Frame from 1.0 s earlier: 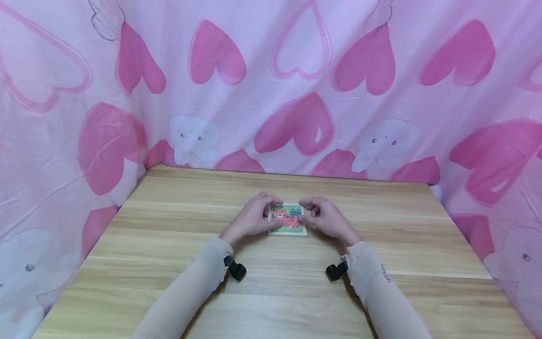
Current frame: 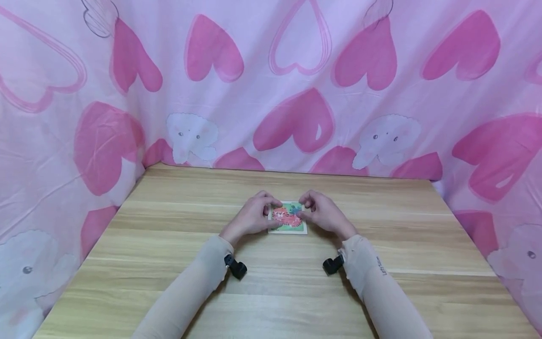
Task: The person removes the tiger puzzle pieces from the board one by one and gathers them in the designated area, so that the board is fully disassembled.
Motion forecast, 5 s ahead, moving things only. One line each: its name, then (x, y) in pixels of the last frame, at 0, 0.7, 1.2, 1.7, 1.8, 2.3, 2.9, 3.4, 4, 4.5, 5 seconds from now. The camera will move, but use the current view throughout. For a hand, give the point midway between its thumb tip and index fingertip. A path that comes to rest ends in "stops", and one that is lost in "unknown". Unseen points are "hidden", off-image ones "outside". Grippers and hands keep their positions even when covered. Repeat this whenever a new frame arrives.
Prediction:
green puzzle piece with blue leaves: (296, 208) (296, 208) (297, 209) (317, 200) (326, 199) (359, 200) (361, 213) stops
right hand: (300, 210) (302, 210) (302, 210) (322, 204) (331, 201) (365, 203) (367, 214) (367, 216) (367, 216) (367, 191) (344, 179)

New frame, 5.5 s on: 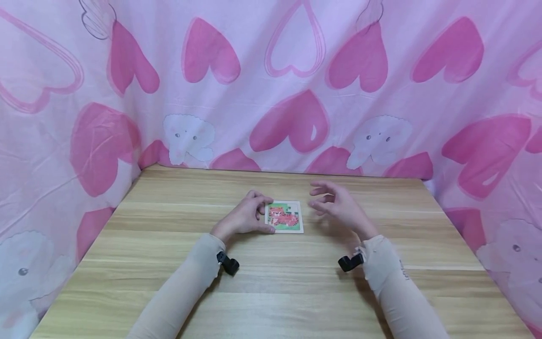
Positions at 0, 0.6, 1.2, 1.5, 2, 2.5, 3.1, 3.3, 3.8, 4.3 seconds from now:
pink-red puzzle piece: (294, 217) (294, 217) (294, 217) (294, 217) (293, 216) (294, 216) (294, 215) (294, 214) (294, 214) (303, 205)
right hand: (311, 195) (299, 213) (296, 218) (296, 218) (297, 217) (297, 217) (297, 216) (297, 216) (298, 216) (307, 207)

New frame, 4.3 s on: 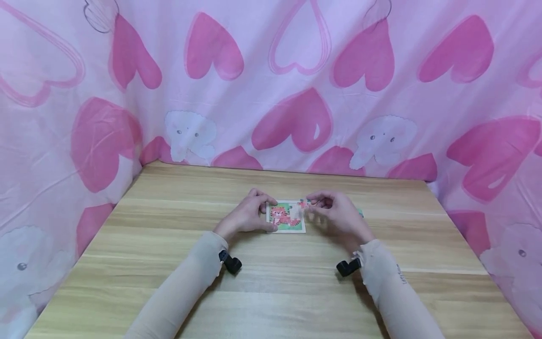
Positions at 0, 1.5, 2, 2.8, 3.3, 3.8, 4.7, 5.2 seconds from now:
pink-red puzzle piece: (305, 204) (360, 217) (360, 228) stops
right hand: (309, 206) (368, 220) (366, 230) (367, 232) (366, 232) (367, 228) (333, 196) (307, 207)

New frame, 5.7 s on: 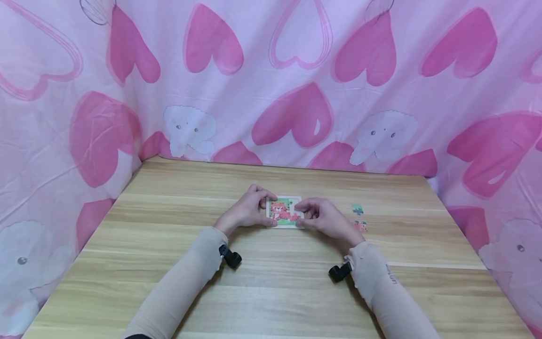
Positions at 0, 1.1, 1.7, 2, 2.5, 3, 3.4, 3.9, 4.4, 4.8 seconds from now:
green and red corner puzzle piece: (295, 221) (296, 220) (298, 218) (298, 217) (299, 217) (316, 208) (355, 204) (375, 212) (368, 241) (368, 245)
right hand: (298, 217) (297, 220) (297, 220) (297, 219) (298, 218) (318, 210) (354, 206) (378, 215) (371, 244) (369, 247)

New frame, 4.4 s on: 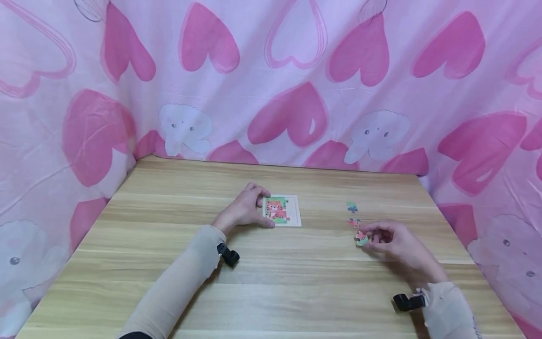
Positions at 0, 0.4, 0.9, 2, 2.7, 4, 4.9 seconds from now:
right hand: (365, 241) (363, 244) (364, 243) (366, 221) (335, 183) (287, 200) (286, 206)

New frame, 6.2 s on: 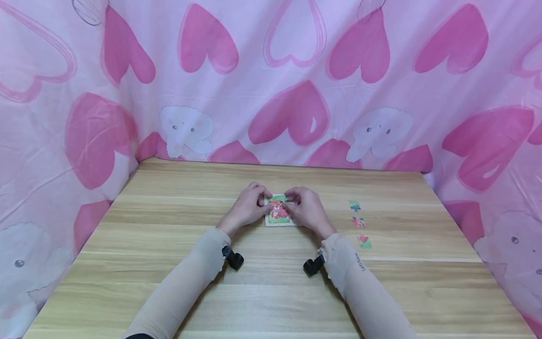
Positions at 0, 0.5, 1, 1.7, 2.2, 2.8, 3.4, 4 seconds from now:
green puzzle piece with orange patch: (282, 199) (282, 198) (303, 182) (341, 179) (339, 193) (334, 203) stops
right hand: (284, 201) (285, 201) (305, 185) (347, 180) (343, 195) (341, 206) stops

